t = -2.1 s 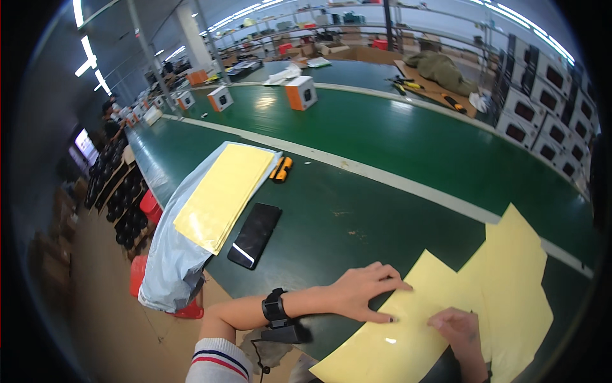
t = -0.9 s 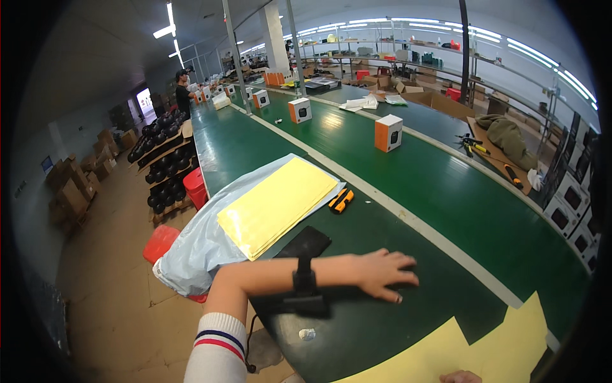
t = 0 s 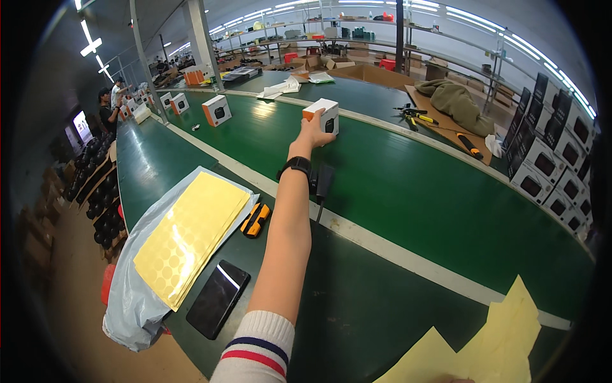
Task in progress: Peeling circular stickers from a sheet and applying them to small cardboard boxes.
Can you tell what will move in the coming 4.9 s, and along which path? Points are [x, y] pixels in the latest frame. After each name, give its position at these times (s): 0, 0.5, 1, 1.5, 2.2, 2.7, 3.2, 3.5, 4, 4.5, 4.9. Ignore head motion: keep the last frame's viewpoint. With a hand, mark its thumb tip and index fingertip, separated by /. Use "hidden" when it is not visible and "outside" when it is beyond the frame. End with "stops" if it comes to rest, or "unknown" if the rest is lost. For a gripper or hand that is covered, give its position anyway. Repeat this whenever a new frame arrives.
small white and orange box: [322, 118] [327, 120] [360, 137] [396, 154] [433, 373] outside outside outside outside outside outside
left hand: [330, 139]/[322, 109] [347, 135]/[342, 115] [355, 124]/[337, 94] [392, 152]/[388, 125] outside/[440, 371] outside outside outside outside outside unknown

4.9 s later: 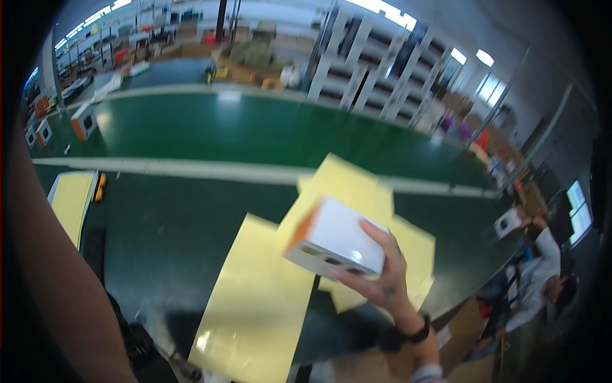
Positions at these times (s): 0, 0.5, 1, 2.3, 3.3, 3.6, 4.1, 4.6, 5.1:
small white and orange box: [335, 241] [477, 239] [481, 246] [504, 222] stops
yellow sticker sheet: [256, 302] [256, 302] [256, 302] [256, 302] [256, 302] [256, 302] [251, 244] [269, 259] [265, 266]
right hand: [336, 274]/[361, 223] [475, 244]/[494, 233] [480, 254]/[499, 240] [306, 290]/[301, 262] [296, 310]/[302, 255] [293, 305]/[298, 255] [310, 274]/[317, 240] [293, 303]/[294, 291] [297, 305]/[291, 293]

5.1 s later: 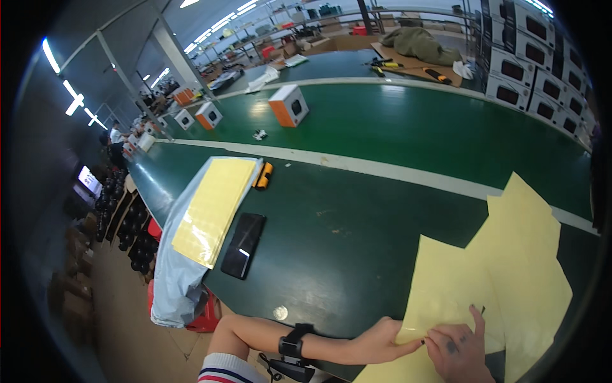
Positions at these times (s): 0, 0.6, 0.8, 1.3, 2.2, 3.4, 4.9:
small white and orange box: [289, 105] [289, 105] [289, 105] [289, 105] [289, 105] [328, 104] [423, 360]
yellow sticker sheet: [435, 311] [435, 308] [438, 313] [428, 317] [429, 321] [419, 311] [419, 311]
left hand: [420, 342]/[424, 331] [416, 341]/[420, 330] [417, 346]/[422, 333] [412, 340]/[420, 331] [415, 348]/[421, 338] [341, 116]/[329, 97] [380, 377]/[406, 360]
right hand: [434, 340]/[436, 329] [432, 337]/[433, 333] [433, 341]/[437, 333] [434, 333]/[441, 324] [434, 335]/[437, 331] [454, 304]/[448, 302] [474, 311]/[474, 308]

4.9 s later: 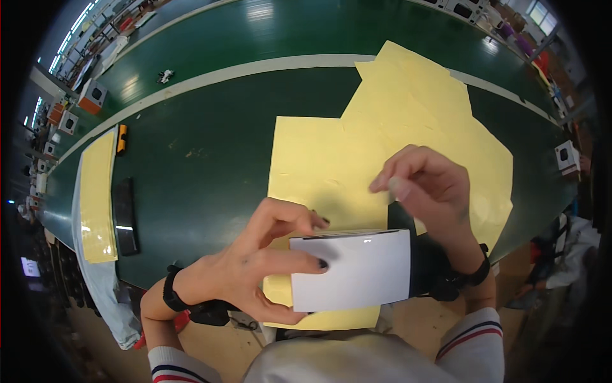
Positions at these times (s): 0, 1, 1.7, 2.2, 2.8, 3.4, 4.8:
small white and orange box: [351, 271] [347, 276] [347, 276] [350, 265] [539, 176] [551, 179] [571, 178]
yellow sticker sheet: [327, 201] [327, 201] [327, 201] [327, 201] [327, 201] [327, 201] [305, 224]
left hand: [312, 307]/[322, 279] [326, 299]/[352, 282] [328, 305]/[352, 283] [314, 301]/[332, 261] [304, 266]/[318, 223] [301, 252]/[315, 228] [265, 197]/[252, 167]
right hand: [392, 188]/[389, 183] [374, 243]/[383, 227] [396, 279]/[382, 242] [391, 320]/[378, 252] [532, 179]/[547, 177] [527, 194]/[526, 181] [329, 217]/[339, 153]

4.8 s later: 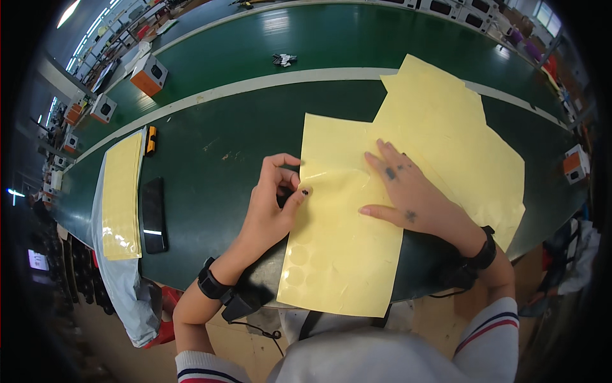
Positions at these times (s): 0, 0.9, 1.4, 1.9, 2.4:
yellow sticker sheet: [344, 218] [349, 181] [340, 175] [368, 224] [369, 235]
left hand: [309, 193]/[298, 166] [307, 188]/[310, 167] [297, 181]/[302, 166] [332, 214]/[336, 204] [339, 236]/[321, 245]
right hand: [365, 212]/[375, 155] [405, 150]/[415, 145] [391, 169]/[399, 151] [358, 211]/[355, 199] [355, 223]/[354, 217]

